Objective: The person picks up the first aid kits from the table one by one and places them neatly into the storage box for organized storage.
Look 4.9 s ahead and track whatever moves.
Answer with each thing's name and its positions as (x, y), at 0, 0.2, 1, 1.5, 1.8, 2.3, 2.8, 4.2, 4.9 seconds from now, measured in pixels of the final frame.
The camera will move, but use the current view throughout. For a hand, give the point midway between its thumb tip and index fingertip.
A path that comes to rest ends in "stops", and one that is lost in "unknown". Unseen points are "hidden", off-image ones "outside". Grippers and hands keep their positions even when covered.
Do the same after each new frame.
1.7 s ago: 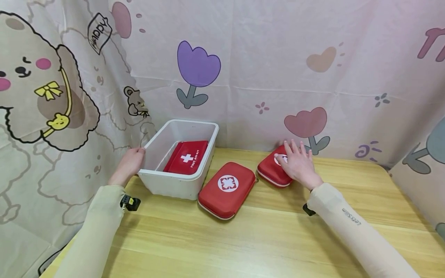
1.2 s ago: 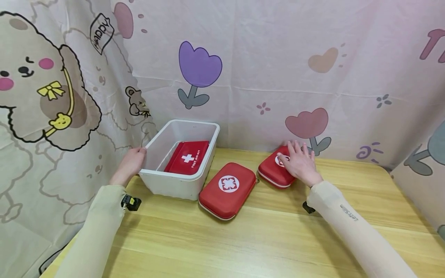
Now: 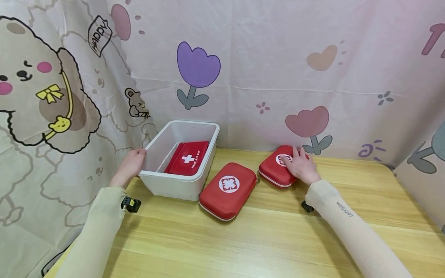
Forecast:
red hard-shell first aid case: (284, 165) (284, 165) (285, 167) (289, 169) (289, 169) (289, 169) (288, 168) (293, 173) (296, 170)
right hand: (286, 153) (286, 154) (284, 154) (283, 154) (287, 152) (291, 161) (287, 163) (299, 162) (306, 160)

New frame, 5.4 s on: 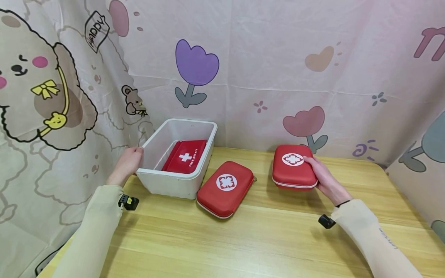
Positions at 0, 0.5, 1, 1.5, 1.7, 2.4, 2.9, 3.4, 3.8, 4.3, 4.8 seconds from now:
red hard-shell first aid case: (294, 166) (293, 162) (293, 158) (292, 156) (292, 154) (289, 150) (288, 148) (286, 145) (282, 143) (277, 143) (272, 142)
right hand: (304, 156) (304, 152) (303, 148) (301, 145) (301, 144) (299, 140) (299, 137) (296, 134) (293, 133) (288, 132) (282, 131)

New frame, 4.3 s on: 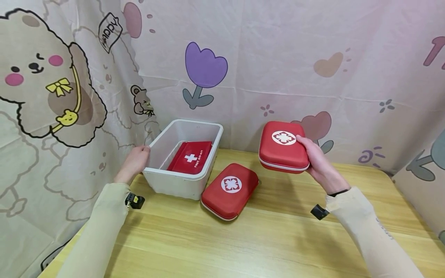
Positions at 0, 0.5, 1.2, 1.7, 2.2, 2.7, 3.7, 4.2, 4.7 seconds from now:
red hard-shell first aid case: (284, 146) (278, 145) (269, 144) (263, 143) (257, 141) (251, 143) (240, 140) (233, 139) (228, 139)
right hand: (295, 136) (289, 135) (278, 134) (273, 133) (266, 131) (260, 133) (249, 130) (244, 130) (238, 128)

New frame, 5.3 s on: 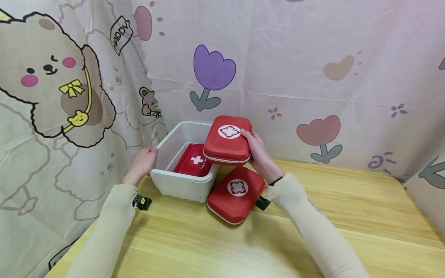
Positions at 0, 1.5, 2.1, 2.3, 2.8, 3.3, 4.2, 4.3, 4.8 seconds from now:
red hard-shell first aid case: (228, 140) (211, 139) (203, 139) (200, 139) (195, 140) (186, 145) (184, 149) (183, 150) (183, 154)
right hand: (239, 129) (221, 128) (212, 127) (210, 127) (203, 128) (193, 131) (189, 138) (189, 139) (186, 144)

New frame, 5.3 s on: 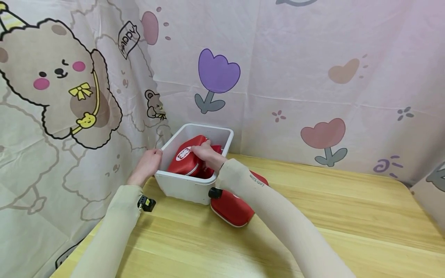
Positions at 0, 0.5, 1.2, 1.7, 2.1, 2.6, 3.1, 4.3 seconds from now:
right hand: (193, 146) (194, 136) unknown

